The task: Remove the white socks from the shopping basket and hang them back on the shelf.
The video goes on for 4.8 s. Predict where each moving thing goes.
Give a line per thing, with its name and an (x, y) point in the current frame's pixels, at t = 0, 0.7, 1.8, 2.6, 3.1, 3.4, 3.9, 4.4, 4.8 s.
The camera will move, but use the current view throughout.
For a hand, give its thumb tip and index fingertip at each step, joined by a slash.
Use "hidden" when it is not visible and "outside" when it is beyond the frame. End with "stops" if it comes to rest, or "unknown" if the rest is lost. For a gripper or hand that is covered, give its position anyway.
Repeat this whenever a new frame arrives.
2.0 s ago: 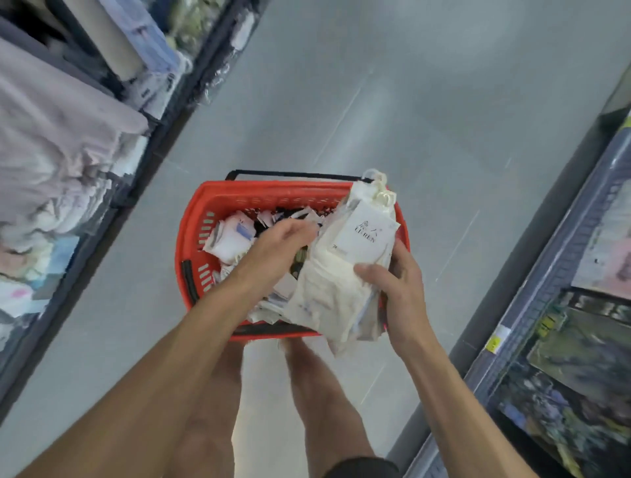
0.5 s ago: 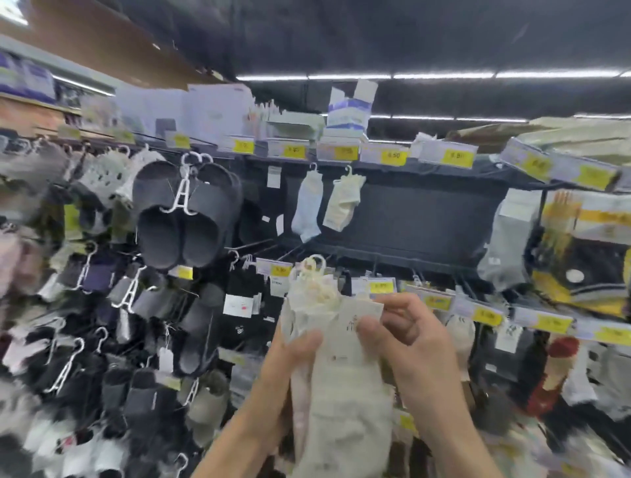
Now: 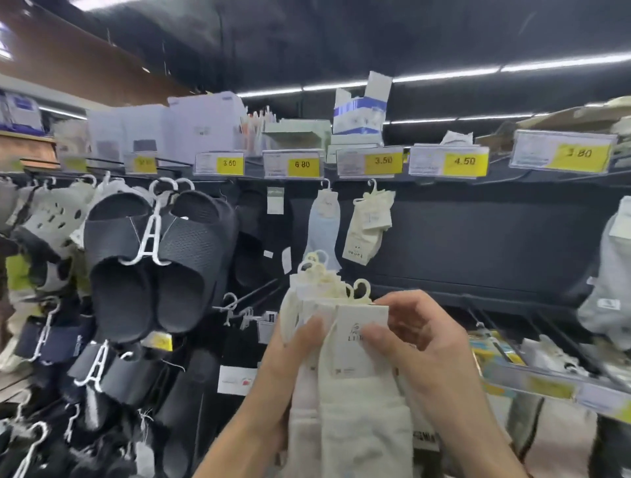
cream white Luren socks: (363, 399) (282, 279) (320, 223) (251, 213) (251, 213) hidden hidden hidden hidden
light blue Luren socks: hidden hidden (243, 282) (250, 275) (303, 243) (300, 220) (257, 206) stops
light grey Luren ankle socks: hidden hidden hidden hidden (309, 316) (309, 315) (311, 314) (319, 305) (324, 305)
left hand: (330, 316)/(339, 293) (290, 256)/(293, 258) (259, 249)/(277, 242) (266, 241)/(281, 237) (258, 244)/(268, 236) (259, 244)/(269, 235) (265, 243)/(270, 232) (262, 236)/(272, 225) (263, 234)/(272, 224)
right hand: (364, 333)/(371, 308) (299, 253)/(310, 244) (326, 193)/(327, 178) (276, 251)/(283, 229) (324, 212)/(326, 194) (317, 198)/(321, 179) (281, 220)/(283, 209) (276, 241)/(280, 223) (291, 242)/(292, 231)

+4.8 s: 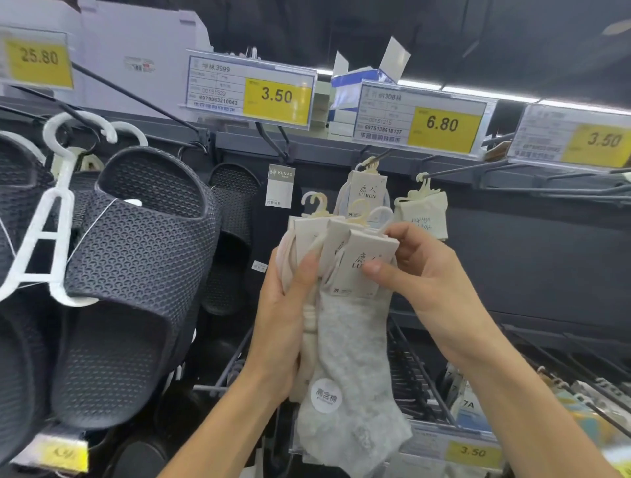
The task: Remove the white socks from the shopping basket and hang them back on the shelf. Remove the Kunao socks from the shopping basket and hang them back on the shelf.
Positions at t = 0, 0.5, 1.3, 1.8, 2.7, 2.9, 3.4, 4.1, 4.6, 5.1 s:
light grey Luren ankle socks: (353, 350) (390, 288) (367, 248) (339, 239) (339, 239) (339, 239) (339, 239) hidden hidden hidden
pale pink dotted Luren socks: hidden (320, 322) (321, 325) (335, 329) (377, 245) (372, 251) (357, 269) stops
left hand: (316, 251)/(318, 231) (307, 262)/(299, 234) (308, 264)/(308, 243) (327, 263)/(329, 241) (362, 342)/(361, 294) (358, 341)/(352, 291) outside unknown
right hand: (363, 267)/(367, 247) (398, 206)/(403, 181) (372, 201)/(385, 163) (336, 247)/(343, 222) (393, 173)/(392, 155) (379, 186)/(382, 160) outside unknown

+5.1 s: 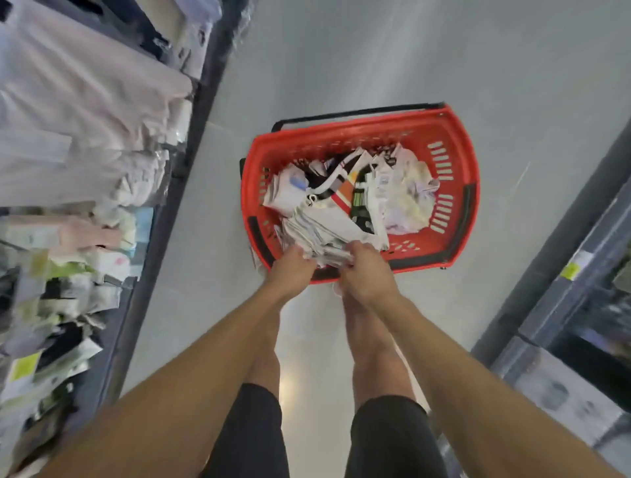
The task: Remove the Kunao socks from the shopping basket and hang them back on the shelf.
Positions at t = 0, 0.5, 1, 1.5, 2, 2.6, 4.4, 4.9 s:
pale grey Kunao socks: (323, 237) (319, 224) (354, 214) (102, 238) hidden hidden hidden hidden
left hand: (313, 263)/(314, 260) (305, 210)/(320, 212) (319, 202)/(321, 204) outside unknown
right hand: (345, 270)/(345, 254) (305, 243)/(333, 202) (353, 200)/(351, 200) unknown

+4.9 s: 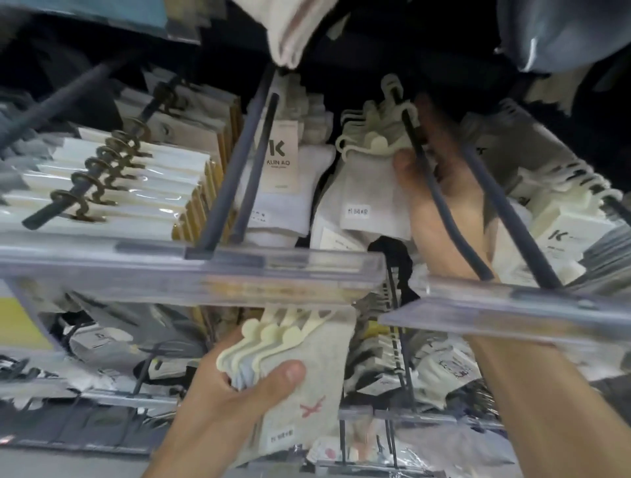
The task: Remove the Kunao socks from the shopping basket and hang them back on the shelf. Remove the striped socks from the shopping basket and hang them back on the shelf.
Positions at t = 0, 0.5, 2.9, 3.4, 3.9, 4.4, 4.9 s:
bunch of pastel Kunao socks: (296, 379) (323, 387) hidden (361, 260) hidden hidden hidden
left hand: (307, 383)/(298, 331) (338, 380)/(329, 322) (326, 367)/(332, 358) (344, 412)/(344, 394) outside outside outside

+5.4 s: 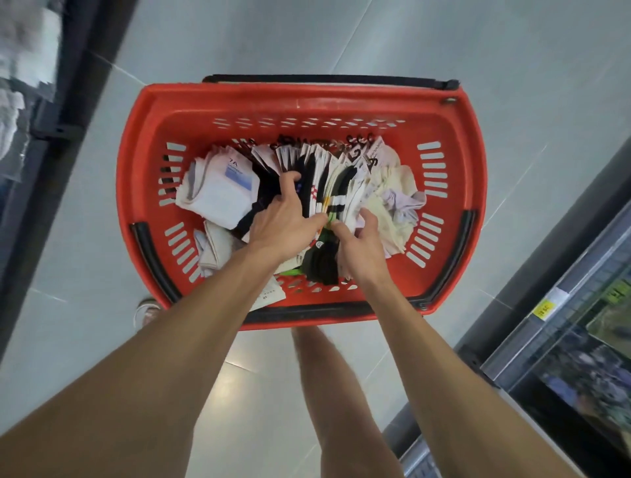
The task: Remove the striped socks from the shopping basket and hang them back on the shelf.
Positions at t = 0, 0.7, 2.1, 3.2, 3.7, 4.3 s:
white Luren ankle socks: hidden (308, 197) outside hidden hidden hidden
black and grey striped socks: hidden (287, 196) outside hidden hidden hidden
cream and orange striped socks: (320, 202) (278, 195) outside hidden hidden hidden
left hand: (323, 212)/(296, 174) (324, 223)/(308, 201) outside unknown
right hand: (334, 219)/(357, 205) (294, 248)/(318, 200) unknown

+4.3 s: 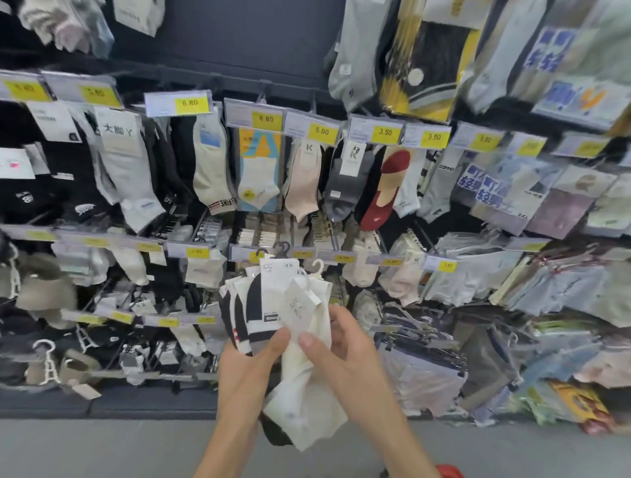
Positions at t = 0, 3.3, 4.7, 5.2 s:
white Luren ankle socks: (304, 365) (416, 177) (424, 140) (424, 140)
black and grey striped socks: (264, 315) (420, 220) (470, 218) (474, 176)
cream and orange striped socks: (242, 310) (389, 203) (425, 227) (436, 219)
left hand: (288, 333)/(278, 318) (412, 218)/(406, 213) (425, 212)/(408, 210) unknown
right hand: (299, 335)/(302, 308) (436, 167)/(432, 163) (472, 200)/(477, 188) unknown

